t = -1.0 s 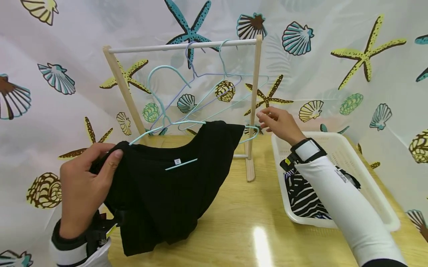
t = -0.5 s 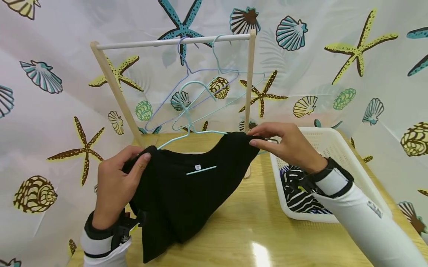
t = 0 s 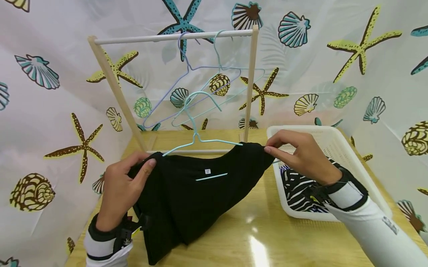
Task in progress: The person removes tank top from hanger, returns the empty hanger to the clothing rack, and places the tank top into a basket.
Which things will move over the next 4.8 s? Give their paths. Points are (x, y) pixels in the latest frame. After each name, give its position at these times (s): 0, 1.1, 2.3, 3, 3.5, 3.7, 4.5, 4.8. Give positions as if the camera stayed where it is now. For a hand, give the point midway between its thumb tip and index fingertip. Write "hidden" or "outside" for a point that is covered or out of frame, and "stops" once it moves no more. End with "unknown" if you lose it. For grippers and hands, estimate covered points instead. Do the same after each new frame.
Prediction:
black tank top: (194, 189) (183, 193) (186, 204) (185, 204) (185, 204) (183, 204) (183, 208) (183, 215)
light blue wire hanger: (199, 147) (183, 149) (235, 161) (250, 160) (273, 154) (278, 152) (276, 152) (270, 153)
left hand: (159, 159) (135, 166) (189, 166) (184, 167) (173, 167) (167, 166) (182, 179) (198, 194)
right hand: (265, 149) (291, 152) (258, 162) (275, 158) (298, 152) (306, 150) (301, 151) (296, 153)

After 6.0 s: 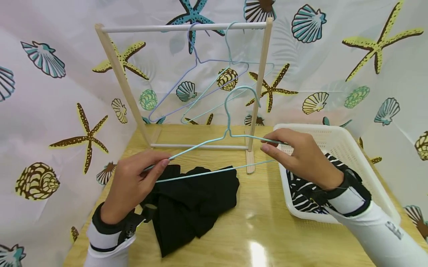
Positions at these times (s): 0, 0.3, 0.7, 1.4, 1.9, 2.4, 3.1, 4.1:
light blue wire hanger: (224, 147) (191, 135) (146, 134) (75, 89) (121, 72) (155, 70) (167, 76) (168, 75)
left hand: (173, 160) (139, 153) (87, 155) (19, 126) (79, 94) (124, 86) (140, 95) (160, 132)
right hand: (262, 146) (262, 121) (260, 96) (256, 95) (257, 96) (256, 96) (256, 97) (287, 106)

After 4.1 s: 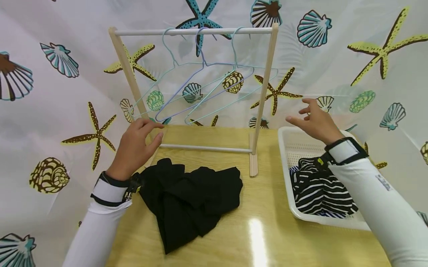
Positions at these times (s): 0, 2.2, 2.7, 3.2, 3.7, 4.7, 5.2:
black tank top: (189, 199) (196, 205) (196, 202) (199, 204) (207, 182) (328, 174) (345, 199)
white plastic basket: (336, 178) hidden hidden (332, 180) (327, 183) (326, 187) (325, 187)
left hand: (167, 131) (201, 200) (196, 192) (196, 189) (207, 170) (335, 158) (352, 186)

